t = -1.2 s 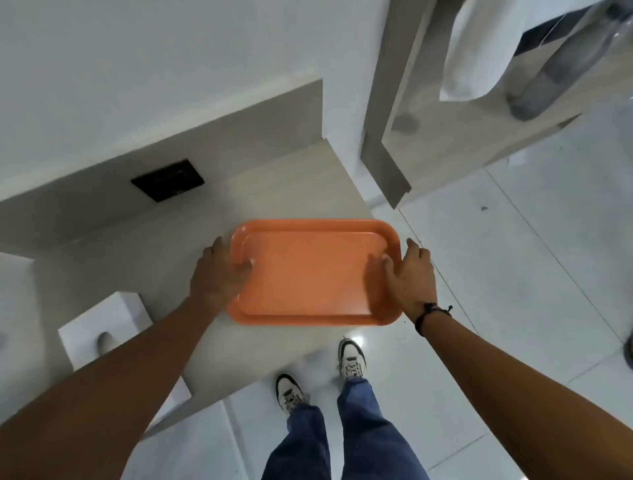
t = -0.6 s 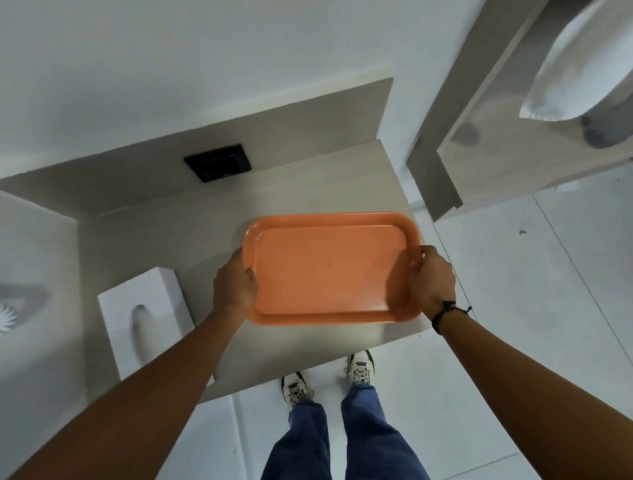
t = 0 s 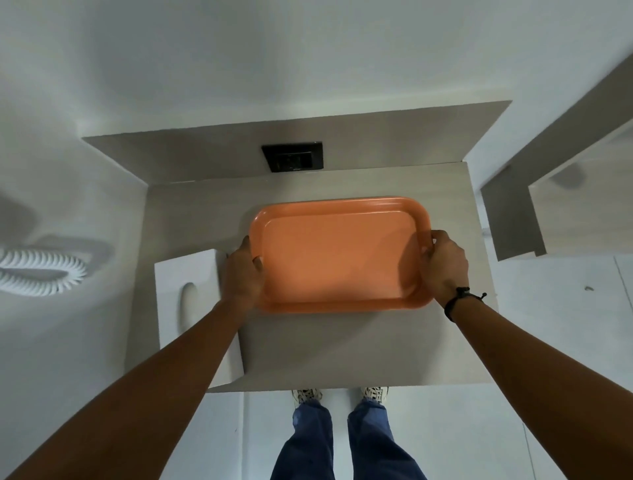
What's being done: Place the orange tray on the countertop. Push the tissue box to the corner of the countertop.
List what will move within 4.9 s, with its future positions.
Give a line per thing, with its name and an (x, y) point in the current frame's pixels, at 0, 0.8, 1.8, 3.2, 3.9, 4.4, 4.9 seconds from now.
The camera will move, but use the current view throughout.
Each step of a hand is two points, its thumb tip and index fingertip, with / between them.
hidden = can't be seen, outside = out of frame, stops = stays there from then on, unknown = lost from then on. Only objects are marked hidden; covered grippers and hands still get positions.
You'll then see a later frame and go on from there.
orange tray: (341, 254) (341, 256) (339, 219) (327, 219) stops
white tissue box: (196, 317) (196, 317) (196, 317) (180, 317) (170, 241) (166, 239) (166, 239)
left hand: (255, 257)/(253, 241) (307, 346)/(277, 307) (312, 306)/(278, 269) (229, 333)/(172, 313) (211, 268)/(162, 239) (204, 265)/(152, 239) (205, 293)/(165, 280)
right hand: (433, 246)/(430, 239) (389, 330)/(395, 298) (386, 288)/(394, 257) (262, 336)/(262, 290) (263, 330)/(264, 285) (247, 330)/(255, 287) (196, 255)/(202, 245)

